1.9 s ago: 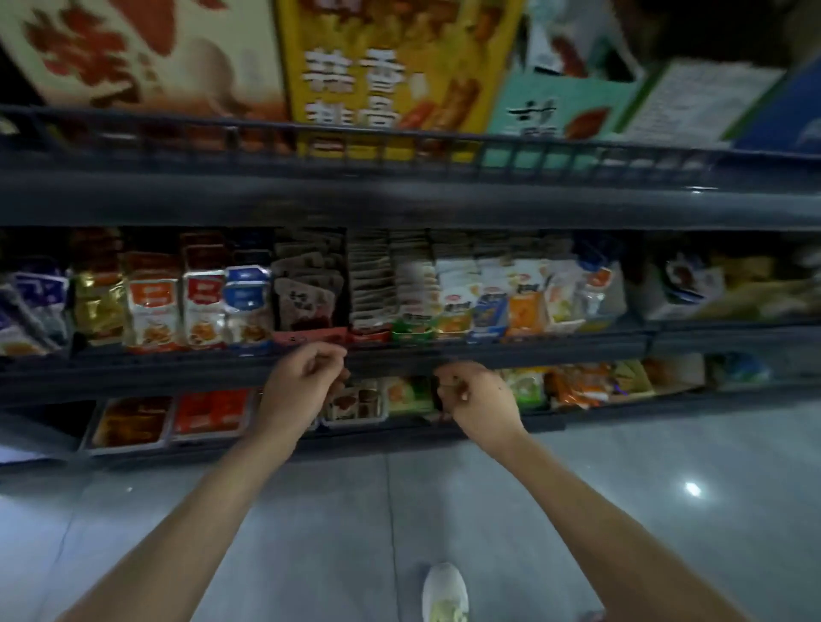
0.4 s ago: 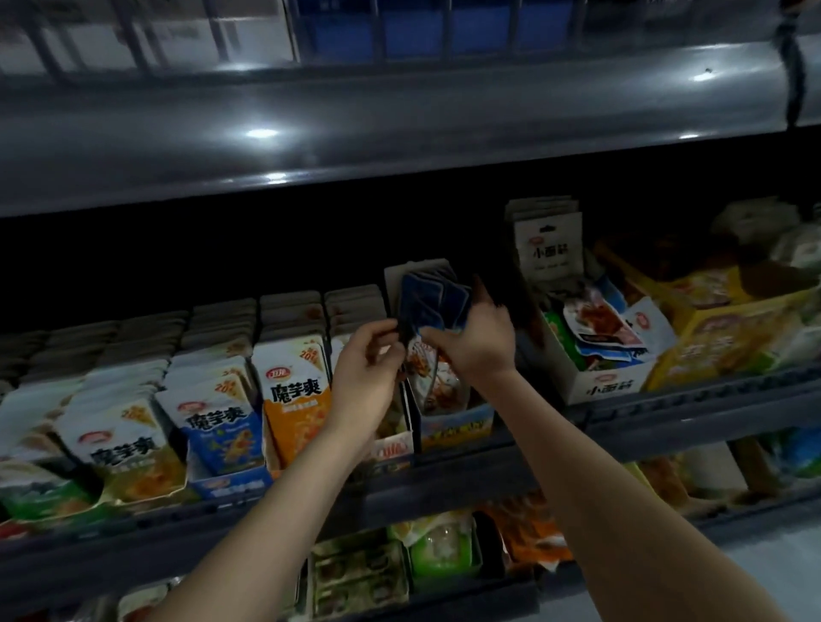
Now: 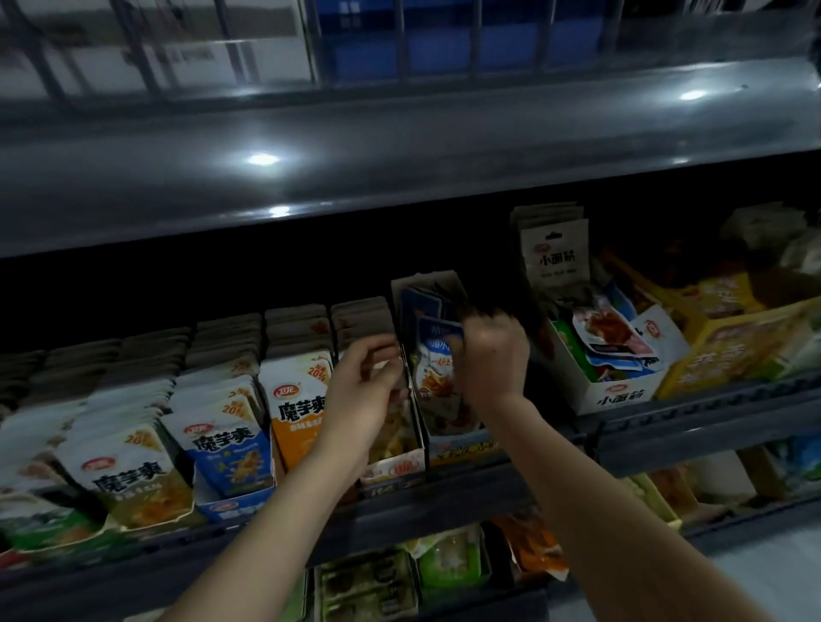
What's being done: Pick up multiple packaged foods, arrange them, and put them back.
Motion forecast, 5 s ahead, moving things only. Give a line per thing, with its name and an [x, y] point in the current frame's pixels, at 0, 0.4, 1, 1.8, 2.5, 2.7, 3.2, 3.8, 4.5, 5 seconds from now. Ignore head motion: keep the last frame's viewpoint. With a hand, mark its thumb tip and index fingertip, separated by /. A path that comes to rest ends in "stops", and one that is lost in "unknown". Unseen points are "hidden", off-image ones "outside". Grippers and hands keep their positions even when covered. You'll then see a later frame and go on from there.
blue and white fish snack packet: [437, 365] [448, 381] [456, 366] [381, 385] [334, 455] [161, 609] hidden hidden hidden outside
orange and white fish snack packet: hidden hidden hidden [459, 391] [445, 457] [310, 617] hidden hidden outside outside
left hand: [393, 357]/[399, 337] [389, 360]/[398, 337] [442, 365]/[439, 335] [371, 369]/[368, 351] [328, 438]/[323, 414] [196, 566]/[200, 520] unknown
right hand: [455, 353]/[466, 342] [465, 358]/[477, 330] [485, 327]/[488, 325] [478, 377]/[478, 352] [468, 362]/[474, 366] [327, 451]/[340, 458] outside unknown

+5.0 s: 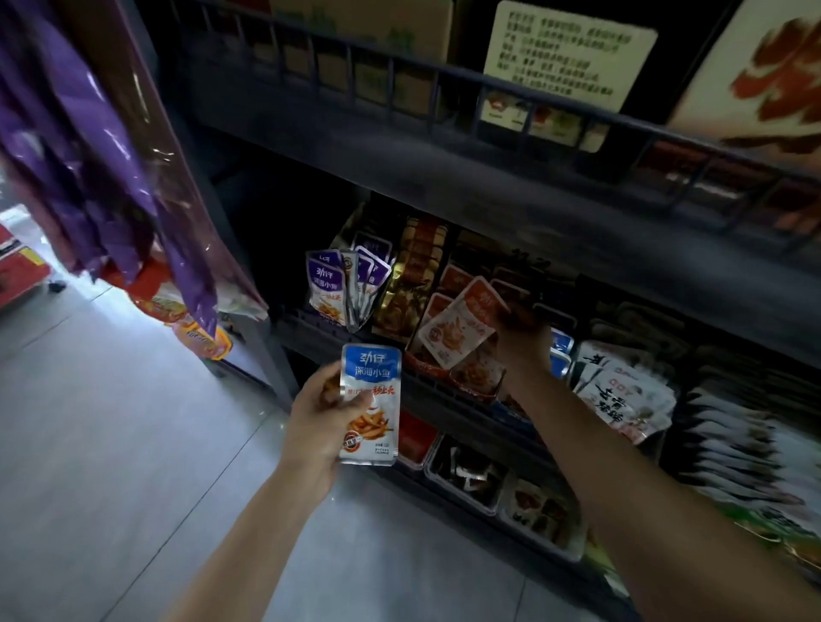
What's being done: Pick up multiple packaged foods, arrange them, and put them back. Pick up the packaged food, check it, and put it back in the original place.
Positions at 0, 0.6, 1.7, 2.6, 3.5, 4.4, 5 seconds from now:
blue and white fish snack packet: [369, 404] [367, 358] [537, 361] [559, 374] [565, 384] outside hidden
orange and white fish snack packet: [462, 322] [437, 333] [437, 331] [437, 331] [437, 331] [437, 331] hidden
left hand: [377, 398]/[361, 363] [385, 370]/[376, 337] [486, 401]/[490, 372] [505, 354]/[509, 331] [517, 356]/[524, 308] outside outside
right hand: [490, 309]/[483, 309] [460, 315]/[457, 302] [577, 352]/[564, 334] [573, 384]/[562, 351] [570, 403]/[561, 372] outside unknown

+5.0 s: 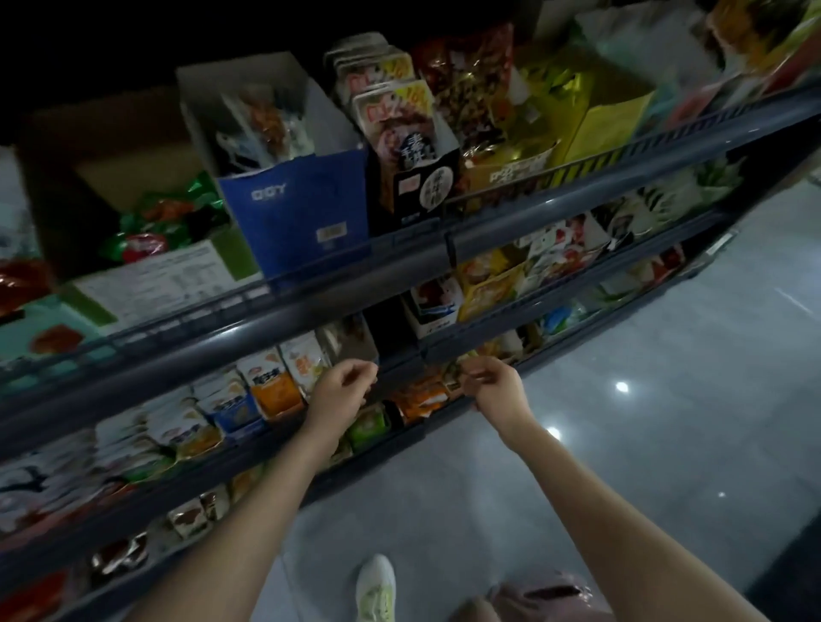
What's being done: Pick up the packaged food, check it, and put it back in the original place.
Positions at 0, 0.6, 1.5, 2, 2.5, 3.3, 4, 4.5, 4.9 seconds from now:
pink and white pork trotter packet: [434, 292] [434, 292] [434, 292] [424, 278] [438, 311] [459, 360] [483, 398] [404, 447] [339, 533]
blue and yellow snack packet: hidden hidden [441, 309] [425, 305] [433, 311] [450, 324] [469, 441] [384, 529] [244, 578]
left hand: [371, 363]/[381, 368] [438, 316]/[440, 317] [443, 347]/[444, 340] [424, 331]/[425, 326] [415, 313]/[424, 312] [449, 350]/[433, 344] [459, 423]/[452, 415] [365, 531]/[358, 528] [262, 552]/[249, 558]
right hand: [466, 379]/[460, 366] [501, 327]/[491, 321] [444, 313]/[434, 296] [427, 308]/[417, 287] [458, 318]/[444, 317] [458, 334]/[448, 331] [473, 386]/[462, 377] [396, 434]/[378, 428] [314, 529]/[289, 529]

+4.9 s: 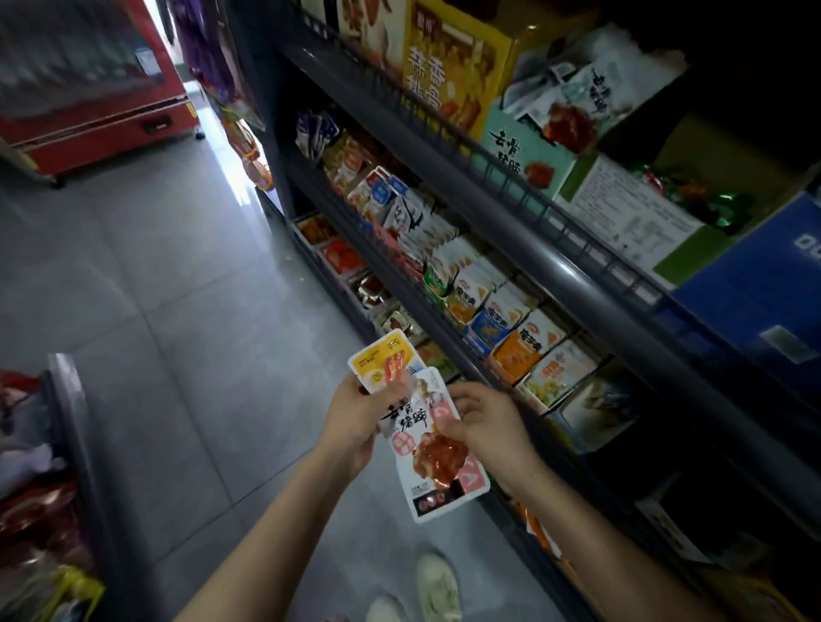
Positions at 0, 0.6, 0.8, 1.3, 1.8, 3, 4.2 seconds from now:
pink and white pork trotter packet: [432, 445] [443, 454] [441, 482] [477, 540] [520, 500] [529, 473] [558, 487]
blue and yellow snack packet: [390, 372] [453, 397] [483, 448] [529, 481] [582, 439] [611, 405] [611, 408]
left hand: [410, 380]/[403, 371] [431, 412]/[421, 404] [432, 437]/[418, 422] [480, 492]/[472, 480] [510, 453]/[504, 449] [524, 430]/[521, 426] [561, 446]/[555, 435]
right hand: [432, 420]/[431, 397] [480, 422]/[478, 427] [517, 451]/[522, 462] [559, 473]/[569, 454] [606, 441]/[626, 432] [638, 406]/[646, 400] [578, 452]/[585, 439]

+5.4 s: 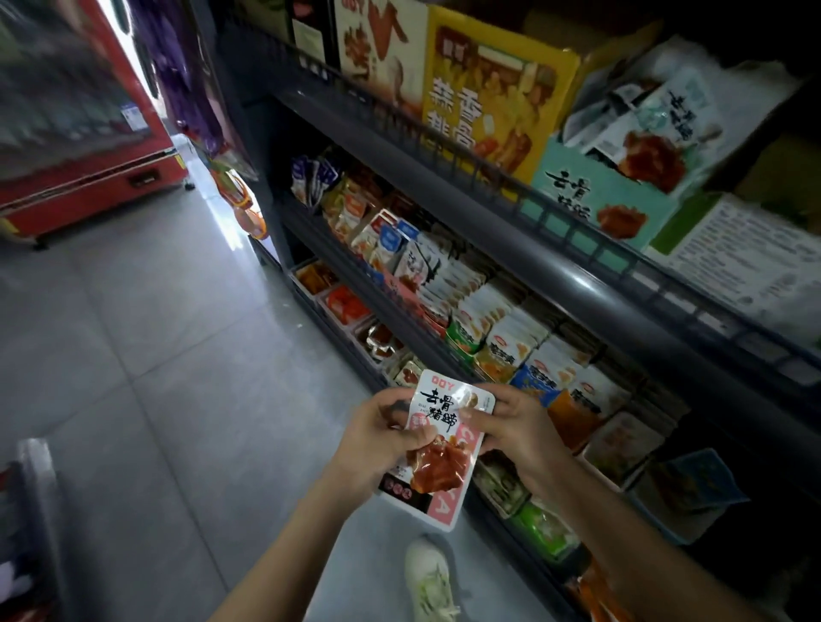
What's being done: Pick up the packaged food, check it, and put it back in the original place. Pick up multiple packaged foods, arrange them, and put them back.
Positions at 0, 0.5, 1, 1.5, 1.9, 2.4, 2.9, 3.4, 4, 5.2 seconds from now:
pink and white pork trotter packet: [437, 449] [354, 320] [345, 274] [409, 253] [420, 258] [412, 264] [407, 265] [407, 265] hidden hidden
left hand: [439, 435]/[428, 402] [349, 301]/[348, 287] [338, 263]/[343, 251] [396, 251]/[406, 233] [408, 256]/[416, 235] [408, 255]/[408, 251] [390, 257]/[387, 248] [507, 403]/[510, 407] outside [784, 580]/[810, 555]
right hand: [458, 411]/[459, 396] [372, 294]/[371, 284] [365, 260]/[369, 249] [424, 239]/[425, 240] [435, 244]/[446, 246] [423, 257]/[435, 254] [404, 297]/[419, 287] [526, 524]/[540, 532] outside [811, 602]/outside

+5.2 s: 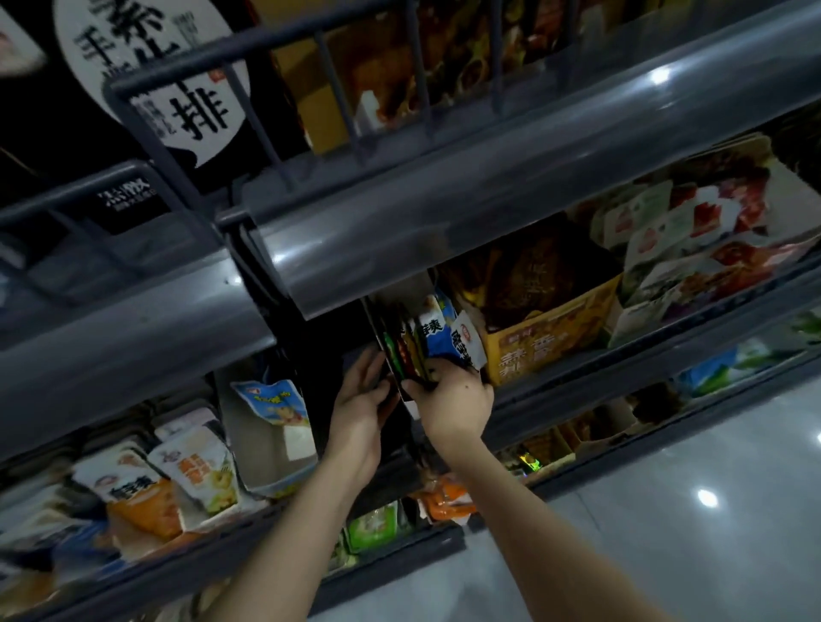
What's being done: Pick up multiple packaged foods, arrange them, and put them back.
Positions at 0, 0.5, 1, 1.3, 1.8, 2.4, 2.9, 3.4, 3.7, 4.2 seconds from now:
bunch of green and gold konjac packets: [402, 355] [406, 359] [398, 374] [383, 418] [375, 438] [366, 438] [341, 450] [310, 491] [208, 566] outside
blue and white konjac packet: [457, 342] [457, 342] [457, 342] [457, 342] [457, 342] [464, 343] [471, 365] [379, 478] [310, 546] outside
left hand: [381, 384]/[373, 347] [379, 384]/[370, 359] [369, 358]/[371, 351] [381, 398]/[359, 371] [378, 419]/[323, 389] [371, 423]/[310, 382] [354, 435]/[309, 395] [329, 474]/[299, 424] [254, 558]/[229, 500] outside
right hand: [407, 371]/[426, 359] [428, 370]/[428, 379] [436, 377]/[427, 382] [421, 441]/[408, 448] [419, 459]/[417, 464] [478, 350]/[482, 356] [525, 334]/[521, 354] [390, 392]/[394, 406] [294, 450]/[301, 459] outside

